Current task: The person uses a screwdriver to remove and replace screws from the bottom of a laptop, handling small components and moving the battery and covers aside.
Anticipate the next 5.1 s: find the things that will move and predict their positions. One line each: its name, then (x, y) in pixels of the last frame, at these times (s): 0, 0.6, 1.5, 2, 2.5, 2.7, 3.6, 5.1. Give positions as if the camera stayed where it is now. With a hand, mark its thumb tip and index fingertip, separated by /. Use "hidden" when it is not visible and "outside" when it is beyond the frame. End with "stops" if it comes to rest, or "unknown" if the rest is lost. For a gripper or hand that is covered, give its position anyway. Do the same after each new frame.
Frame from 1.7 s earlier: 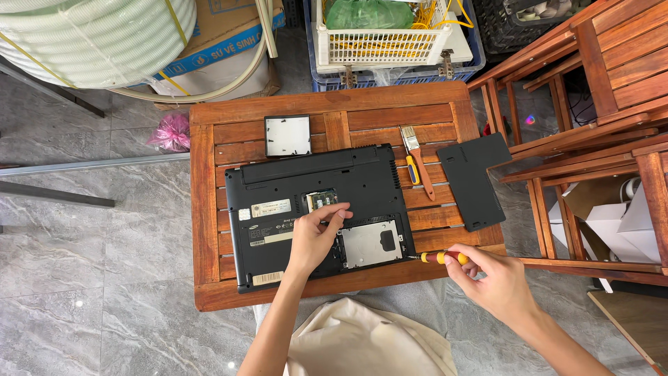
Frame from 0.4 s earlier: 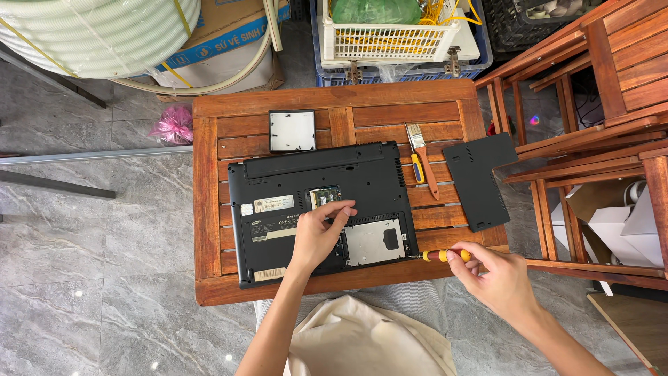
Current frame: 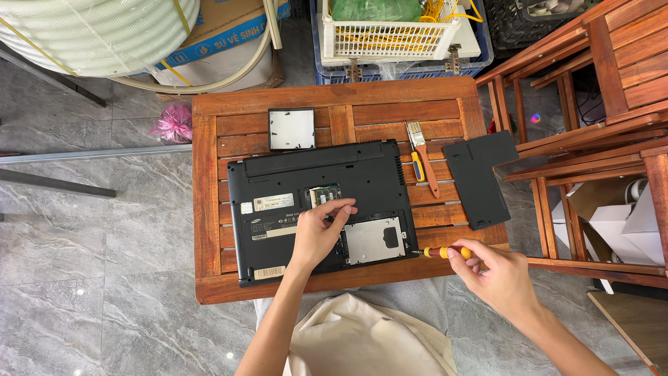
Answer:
left hand: (347, 208)/(355, 204) (347, 209)/(354, 204) (349, 210)/(356, 204) (348, 209)/(355, 205) (348, 209)/(355, 205) (348, 209)/(355, 205) (348, 209)/(356, 205) (394, 246)/(410, 248)

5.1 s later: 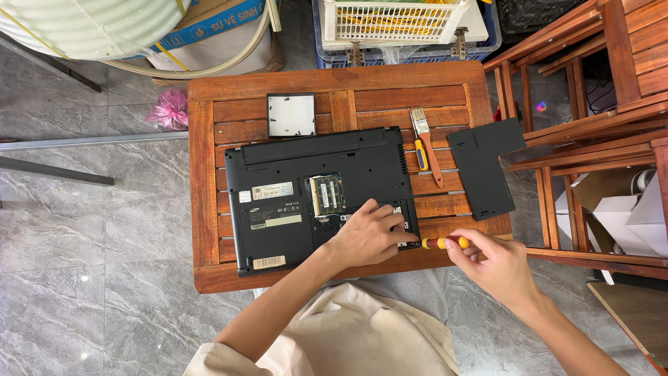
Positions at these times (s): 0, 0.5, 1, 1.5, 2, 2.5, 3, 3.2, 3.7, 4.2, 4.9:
yellow and red screwdriver: (438, 243) (439, 244) (453, 246) (443, 246) (438, 244) (437, 248) (439, 242) (441, 241) (443, 246) stops
left hand: (397, 237)/(413, 239) (411, 245)/(409, 243) (410, 244)/(410, 239) (413, 242)/(410, 242) (413, 239)/(407, 240) (400, 246)/(401, 244) (399, 247)/(405, 247) (398, 245)/(406, 245) (406, 241)/(406, 244) stops
right hand: (446, 245)/(449, 239) (454, 240)/(453, 242) (466, 251)/(470, 243) (455, 251)/(458, 244) (445, 255)/(442, 242) (432, 246)/(432, 249) (437, 235)/(440, 248) (442, 234)/(442, 246) (442, 245)/(438, 249) stops

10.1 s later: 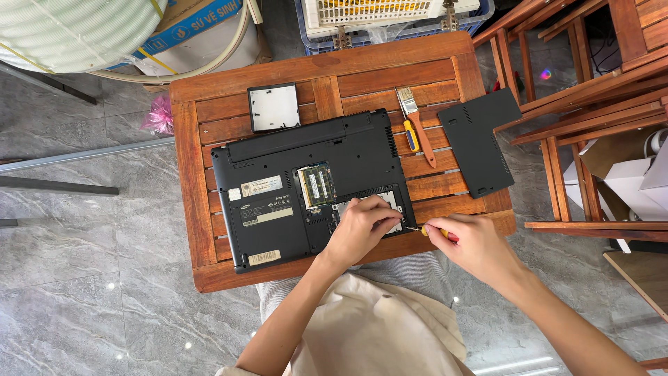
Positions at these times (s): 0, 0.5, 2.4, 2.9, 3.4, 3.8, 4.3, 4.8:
yellow and red screwdriver: (433, 231) hidden (418, 220) (428, 221) (431, 226) (429, 227) (414, 224) (420, 225)
left hand: (397, 219)/(398, 218) (411, 223)/(405, 224) (411, 236)/(410, 211) (429, 238)/(425, 226) (425, 232)/(427, 225) (422, 238)/(420, 226) (418, 237)/(413, 224) (417, 236)/(408, 229)
right hand: (428, 228)/(426, 234) (405, 217)/(407, 205) (404, 221)/(400, 215) (421, 218)/(410, 204) (424, 220)/(412, 213) (410, 241)/(419, 224) (398, 234)/(399, 216) (415, 228)/(408, 219)

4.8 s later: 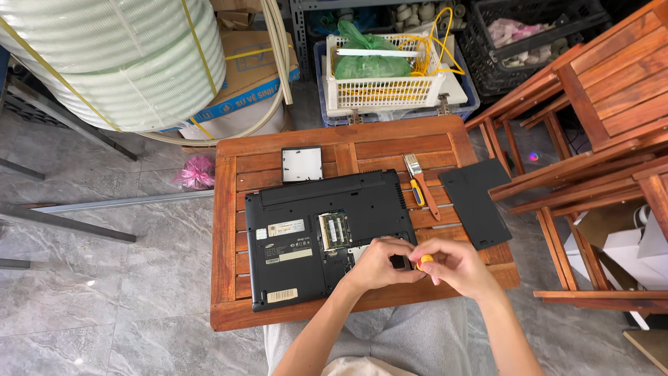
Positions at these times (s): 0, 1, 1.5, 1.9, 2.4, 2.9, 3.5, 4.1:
yellow and red screwdriver: (424, 261) (422, 256) (424, 255) (435, 257) (428, 262) (419, 258) (421, 255) (421, 239)
black laptop: (331, 238) (331, 238) (331, 238) (331, 238) (331, 238) (331, 238) (331, 238) (337, 220)
left hand: (421, 273)/(413, 266) (419, 270)/(414, 261) (418, 268)/(411, 264) (423, 272)/(419, 261) (419, 275)/(416, 267) (332, 168)/(281, 141) (272, 213)/(234, 208) (277, 225)/(248, 216)
right hand: (420, 263)/(413, 256) (413, 263)/(411, 252) (425, 249)/(409, 245) (412, 265)/(427, 257) (420, 262)/(415, 256) (411, 258)/(406, 254) (417, 237)/(405, 249) (417, 213)/(406, 204)

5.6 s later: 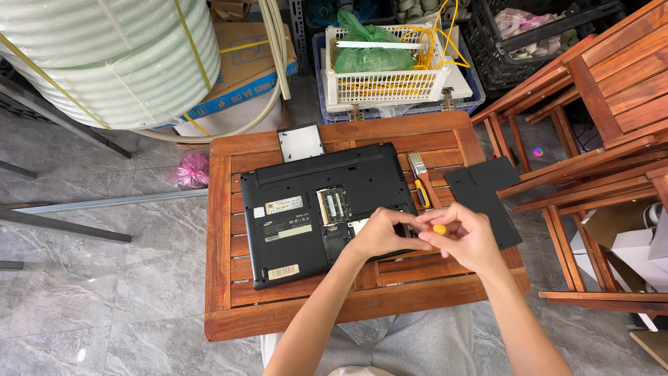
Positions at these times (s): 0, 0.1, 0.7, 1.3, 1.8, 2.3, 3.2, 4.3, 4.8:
yellow and red screwdriver: (437, 230) (441, 228) (444, 226) (432, 226) (428, 228) (428, 223) (436, 228) (425, 222) (438, 228)
right hand: (421, 238)/(430, 227) (421, 236)/(434, 227) (422, 232)/(441, 223) (416, 236)/(425, 223) (427, 227)/(420, 216) (431, 222)/(414, 209) (424, 231)/(440, 222) (432, 211)/(412, 203) (410, 233)/(436, 225)

